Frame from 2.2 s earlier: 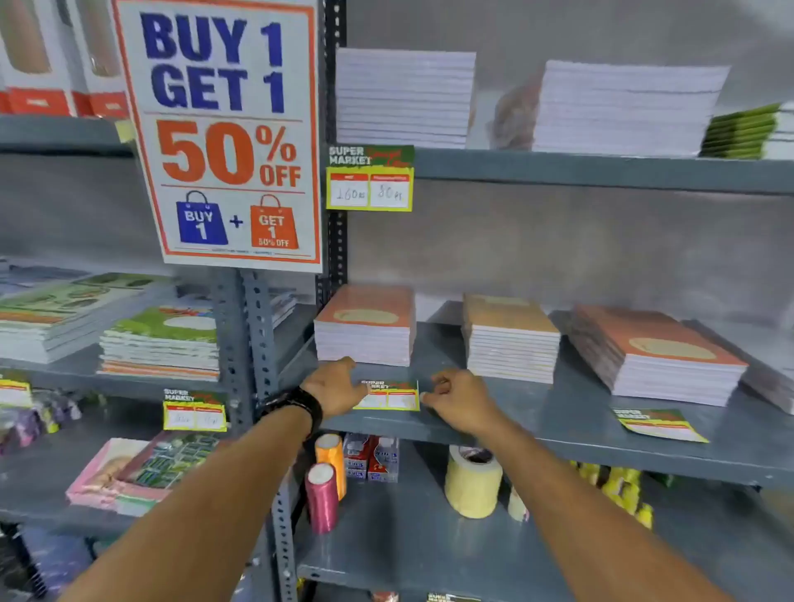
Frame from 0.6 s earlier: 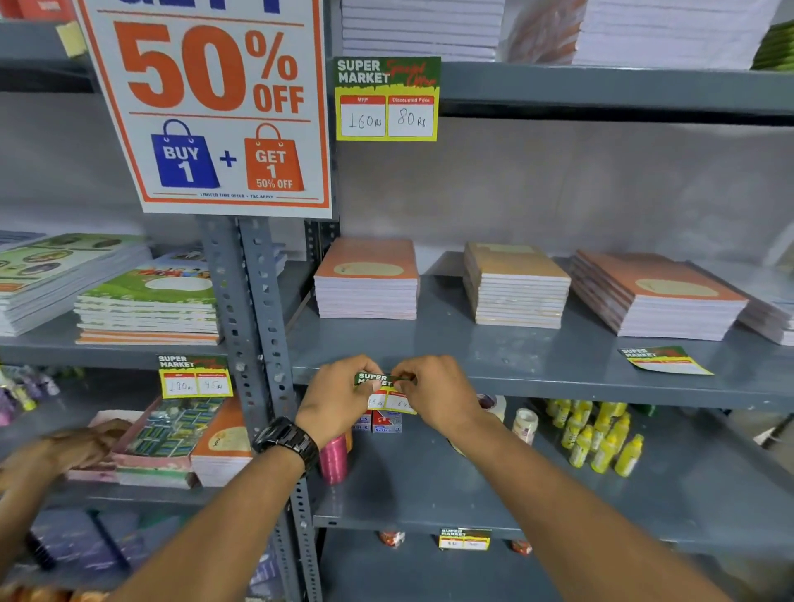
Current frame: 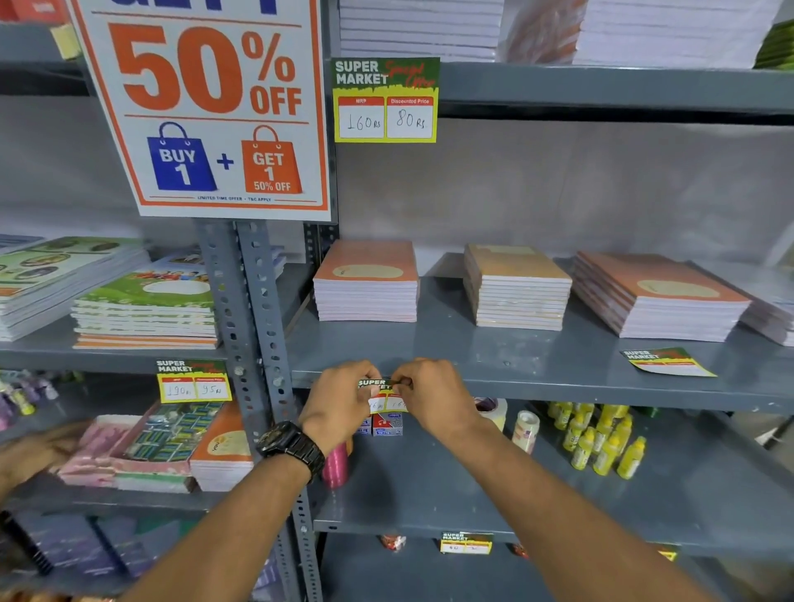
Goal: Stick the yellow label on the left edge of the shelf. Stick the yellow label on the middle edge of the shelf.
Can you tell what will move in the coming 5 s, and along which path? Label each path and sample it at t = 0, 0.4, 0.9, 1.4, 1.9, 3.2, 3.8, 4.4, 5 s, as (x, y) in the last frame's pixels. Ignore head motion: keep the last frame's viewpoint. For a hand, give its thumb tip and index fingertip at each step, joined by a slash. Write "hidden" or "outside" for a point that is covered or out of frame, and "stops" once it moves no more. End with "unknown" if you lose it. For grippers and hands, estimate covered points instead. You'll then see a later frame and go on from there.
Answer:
yellow supermarket price label: (386, 395) (385, 395) (391, 395) (389, 394) (390, 395) (416, 397) stops
yellow supermarket price label: (667, 361) (667, 361) (667, 361) (667, 361) (667, 361) (668, 366) (661, 404) (651, 402) (650, 404)
left hand: (371, 387)/(377, 382) (367, 387)/(372, 379) (369, 381)/(364, 376) (407, 448)/(391, 390) (417, 439)/(408, 387) (676, 367)/(660, 353) (668, 405)/(667, 396) (663, 397)/(652, 387) (655, 393)/(634, 374)
right hand: (405, 381)/(392, 383) (403, 379)/(399, 380) (399, 381)/(407, 375) (451, 398)/(442, 370) (473, 393)/(460, 369) (704, 367)/(696, 357) (699, 408)/(704, 404) (697, 403)/(703, 400) (704, 426)/(704, 421)

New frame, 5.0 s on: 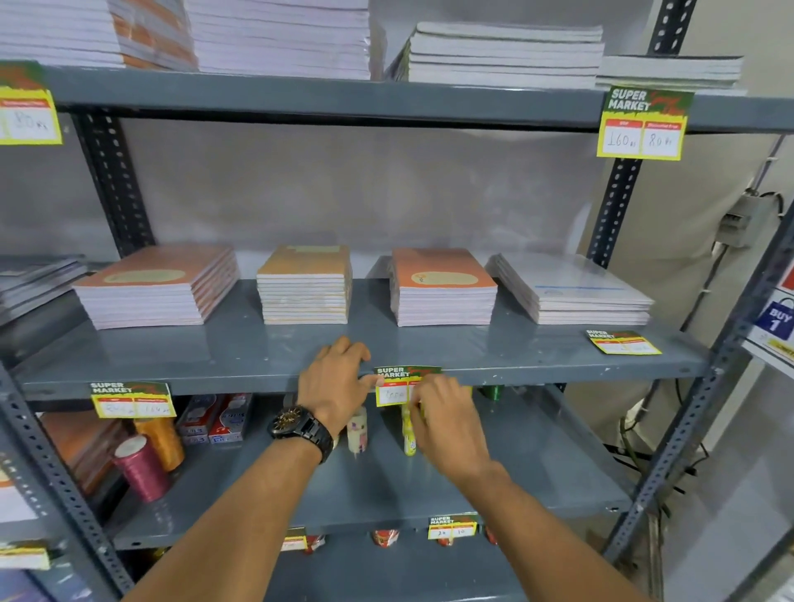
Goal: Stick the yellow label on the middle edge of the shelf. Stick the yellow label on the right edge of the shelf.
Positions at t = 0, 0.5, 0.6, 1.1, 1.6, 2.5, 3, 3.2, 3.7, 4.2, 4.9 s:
yellow supermarket price label: (406, 385) (407, 382) (408, 382) (425, 383) (403, 386) stops
yellow supermarket price label: (623, 343) (623, 343) (623, 343) (623, 343) (623, 343) (620, 331) (633, 386) (632, 389) (631, 383) (634, 380) (627, 383)
left hand: (381, 374)/(368, 359) (349, 387)/(348, 382) (348, 389)/(347, 388) (434, 376)/(437, 361) (595, 334)/(586, 327) (605, 330)/(590, 318) (619, 379)/(618, 377) (615, 383)/(612, 378) (617, 375)/(612, 371) (613, 369)/(605, 369) (611, 368)/(600, 368)
right hand: (414, 400)/(416, 395) (403, 425)/(406, 380) (404, 427)/(405, 380) (562, 379)/(554, 357) (648, 339)/(649, 329) (636, 333)/(622, 319) (637, 375)/(631, 365) (635, 380)/(632, 369) (638, 372)/(639, 366) (642, 369)/(654, 363) (629, 413)/(622, 376)

